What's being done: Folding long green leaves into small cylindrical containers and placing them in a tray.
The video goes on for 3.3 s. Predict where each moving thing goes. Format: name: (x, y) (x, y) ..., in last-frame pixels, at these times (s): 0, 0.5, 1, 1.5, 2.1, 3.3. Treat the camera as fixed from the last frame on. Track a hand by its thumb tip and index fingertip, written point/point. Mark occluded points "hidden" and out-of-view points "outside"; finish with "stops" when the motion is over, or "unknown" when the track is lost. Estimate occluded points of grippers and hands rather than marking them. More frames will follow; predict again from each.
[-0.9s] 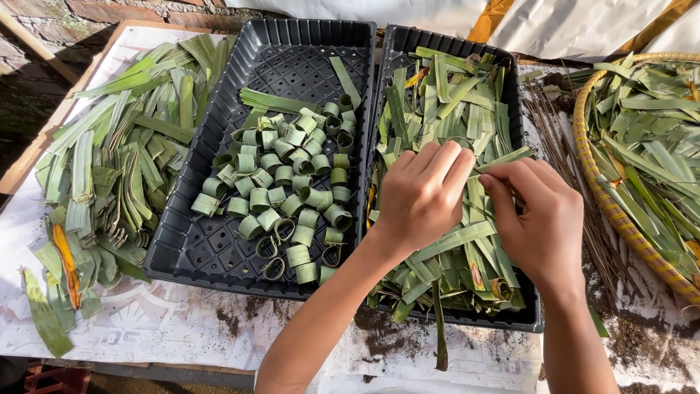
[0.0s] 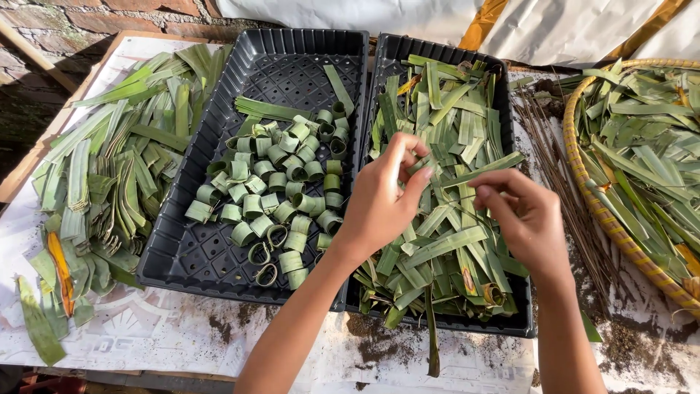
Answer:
long green leaf strip: (483, 171) (484, 169) (484, 169) (484, 169) (524, 140) (503, 122)
small rolled green leaf piece: (420, 165) (298, 194) hidden hidden hidden hidden
left hand: (428, 169)/(423, 158) (293, 201)/(293, 190) (369, 211)/(373, 206) (417, 177)/(418, 162) (419, 164)/(424, 153) (446, 145)/(449, 146)
right hand: (482, 195)/(472, 188) (409, 230)/(404, 219) (407, 216)/(407, 193) (433, 172)/(440, 147) (431, 170)/(452, 159) (467, 138)/(462, 135)

